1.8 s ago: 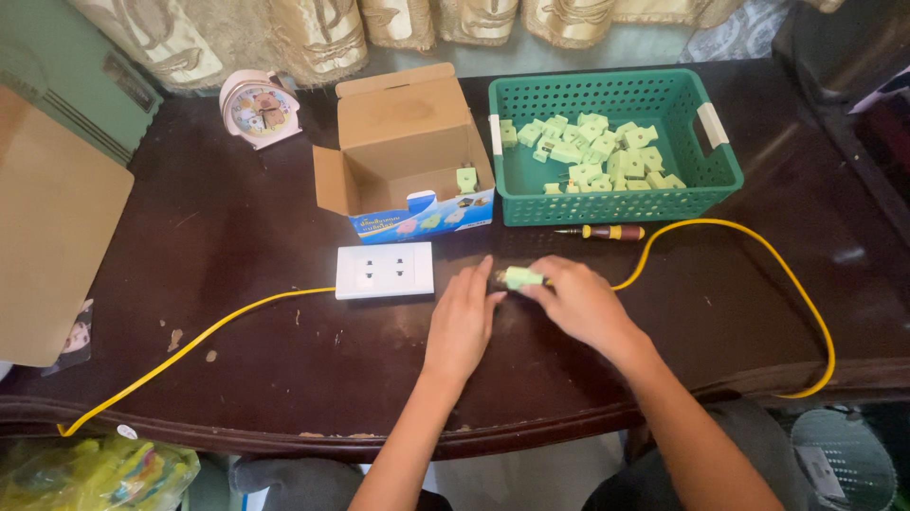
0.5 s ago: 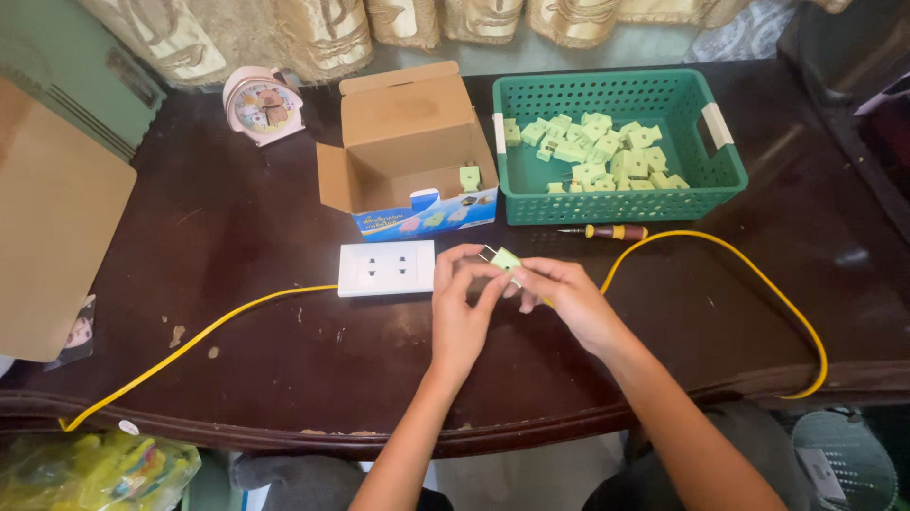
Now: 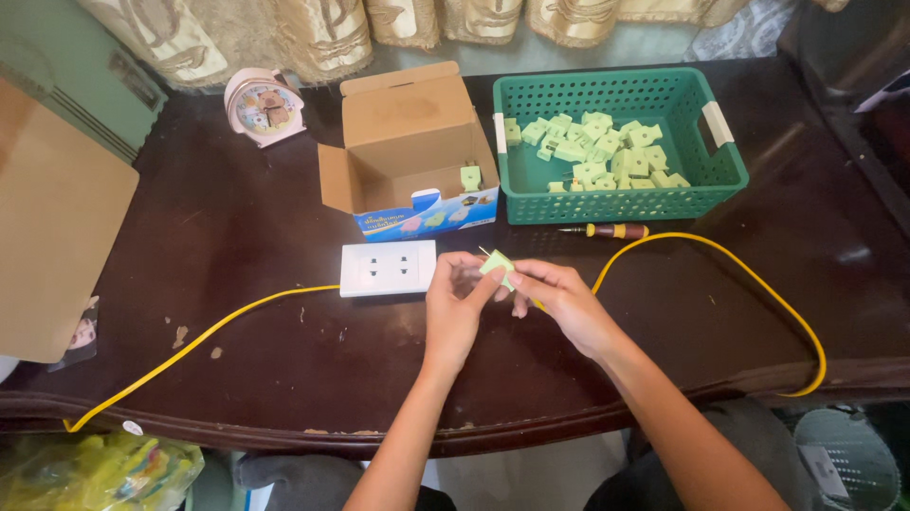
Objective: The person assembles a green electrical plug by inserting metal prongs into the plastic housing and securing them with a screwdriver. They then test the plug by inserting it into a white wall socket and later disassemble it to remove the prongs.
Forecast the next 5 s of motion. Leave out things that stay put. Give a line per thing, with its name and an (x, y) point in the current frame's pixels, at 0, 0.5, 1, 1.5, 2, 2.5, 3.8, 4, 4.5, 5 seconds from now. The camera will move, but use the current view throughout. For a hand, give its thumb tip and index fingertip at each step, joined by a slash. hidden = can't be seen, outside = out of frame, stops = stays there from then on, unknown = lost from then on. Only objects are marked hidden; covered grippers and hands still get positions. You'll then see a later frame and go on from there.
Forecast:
light green two-prong plug: (498, 267) (496, 268) (510, 249) (480, 258) (477, 266) (479, 267) (497, 267) (490, 262) (471, 257) (464, 253)
maroon and yellow screwdriver: (609, 230) (609, 230) (609, 230) (609, 230) (609, 230) (609, 230) (609, 230) (592, 228) (581, 243) (528, 260)
yellow electrical cable: (725, 251) (723, 254) (721, 252) (716, 251) (716, 251) (717, 250) (719, 248) (719, 248) (718, 263) (709, 262)
left hand: (497, 275)/(475, 266) (498, 274)/(484, 258) (520, 286)/(508, 252) (490, 272)/(482, 257) (480, 279)/(475, 268) (480, 279)/(476, 269) (495, 278)/(502, 264) (487, 274)/(495, 261) (468, 269)/(473, 255) (463, 268)/(464, 252)
right hand: (510, 275)/(492, 268) (510, 277)/(491, 271) (519, 260)/(508, 243) (496, 292)/(483, 267) (501, 291)/(498, 277) (500, 285)/(504, 282) (539, 247)/(541, 245) (587, 240)/(598, 222) (575, 254)/(586, 242) (504, 274)/(520, 257)

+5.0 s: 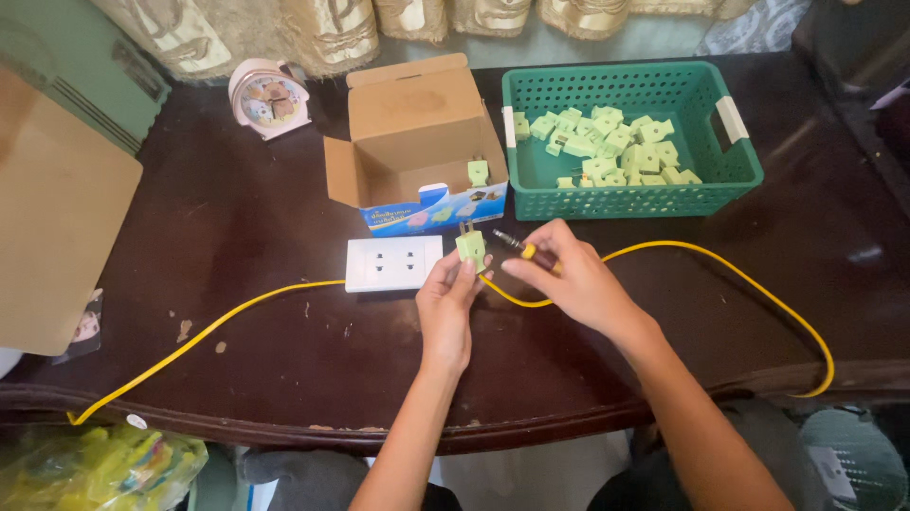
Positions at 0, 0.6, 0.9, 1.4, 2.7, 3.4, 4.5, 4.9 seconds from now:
light green two-prong plug: (471, 248) (478, 248) (481, 247) (495, 254) stops
maroon and yellow screwdriver: (537, 255) (533, 269) (533, 267) (545, 272) (545, 276) (540, 271) (539, 274) (547, 278)
left hand: (470, 263)/(471, 247) (474, 266)/(473, 247) (478, 267)/(475, 248) (492, 270)/(492, 256) (495, 271)/(493, 263) stops
right hand: (512, 270)/(528, 253) (516, 282)/(520, 272) (518, 280)/(518, 272) (521, 296)/(529, 267) (526, 293)/(538, 282) (521, 277)/(518, 262) (531, 262)/(545, 298) (524, 297)/(538, 276)

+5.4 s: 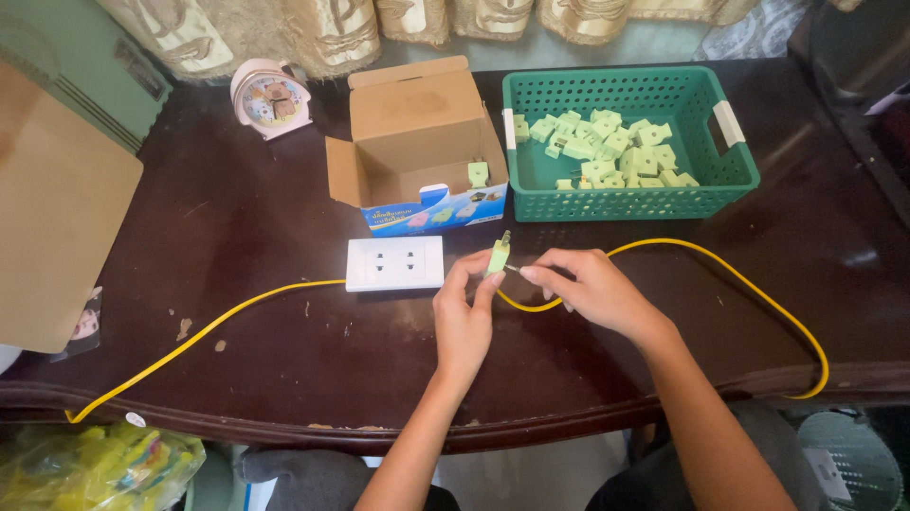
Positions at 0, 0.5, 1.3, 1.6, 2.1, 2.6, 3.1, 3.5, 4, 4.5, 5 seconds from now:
light green two-prong plug: (498, 257) (501, 259) (501, 258) (501, 258) (501, 259) (498, 258) (498, 258) (499, 258) (493, 254) (487, 259) (476, 258)
maroon and yellow screwdriver: (546, 278) (548, 279) (541, 278) (547, 281) (543, 276) (546, 278) (544, 283) (548, 293) (564, 260) (570, 242) (575, 241)
left hand: (498, 272)/(496, 263) (500, 274)/(498, 264) (500, 273)/(496, 263) (500, 273)/(497, 265) (500, 273)/(498, 265) (498, 272)/(496, 266) (497, 274)/(496, 263) (495, 273)/(498, 263) (498, 271)/(482, 246) (498, 272)/(483, 249) (493, 275)/(456, 230)
right hand: (531, 274)/(528, 283) (520, 300)/(531, 273) (533, 261)/(540, 295) (526, 302)/(541, 273) (532, 282)/(532, 283) (528, 294)/(536, 276) (532, 279)/(532, 291) (534, 275)/(537, 301) (552, 268)/(555, 265) (546, 253)/(554, 234) (490, 301)/(472, 317)

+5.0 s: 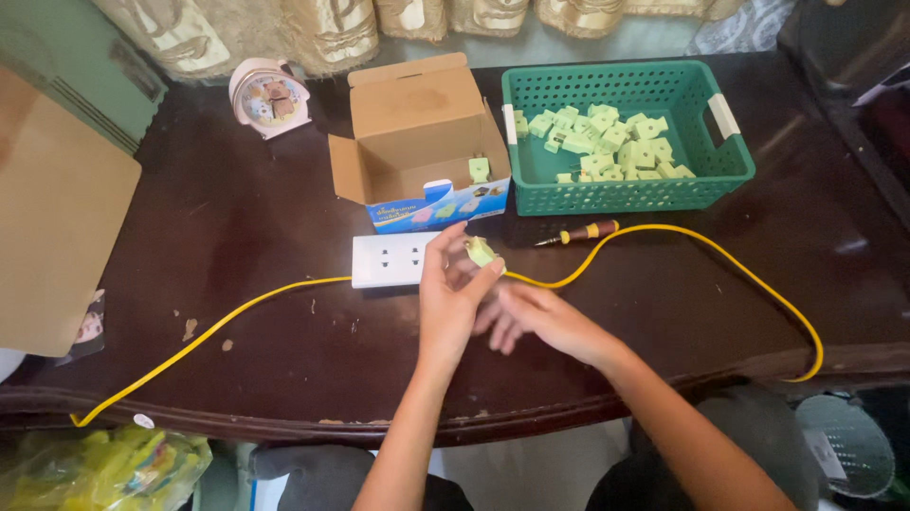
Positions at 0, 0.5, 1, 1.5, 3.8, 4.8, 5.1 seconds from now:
light green two-prong plug: (481, 253) (459, 261) (415, 237) stops
yellow electrical cable: (715, 247) (708, 228) (658, 240) (654, 252) (643, 247) (634, 246) (631, 247)
left hand: (498, 269)/(460, 226) (431, 289)/(393, 238) (414, 292)/(361, 256) (419, 282)/(350, 256) (268, 498)/(261, 482) (202, 476)/(202, 459) (205, 435)/(203, 420)
right hand: (496, 294)/(477, 311) (457, 261)/(455, 241) (394, 245)/(399, 226) (386, 254)/(393, 229) (397, 255)/(412, 239) stops

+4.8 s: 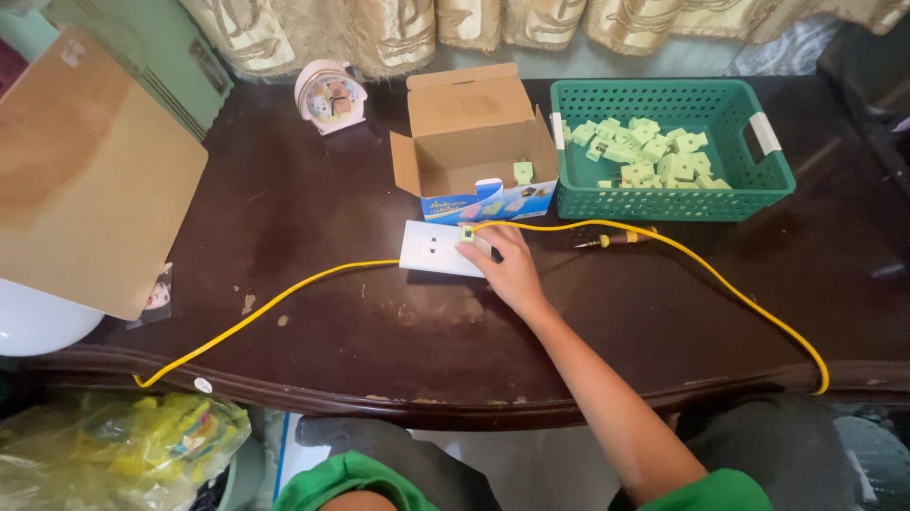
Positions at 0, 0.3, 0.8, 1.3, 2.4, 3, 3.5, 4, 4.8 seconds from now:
left hand: (262, 443)/(262, 426) (270, 403)/(268, 389) (411, 329)/(402, 310) (405, 265)/(389, 248) (479, 277)/(403, 240) stops

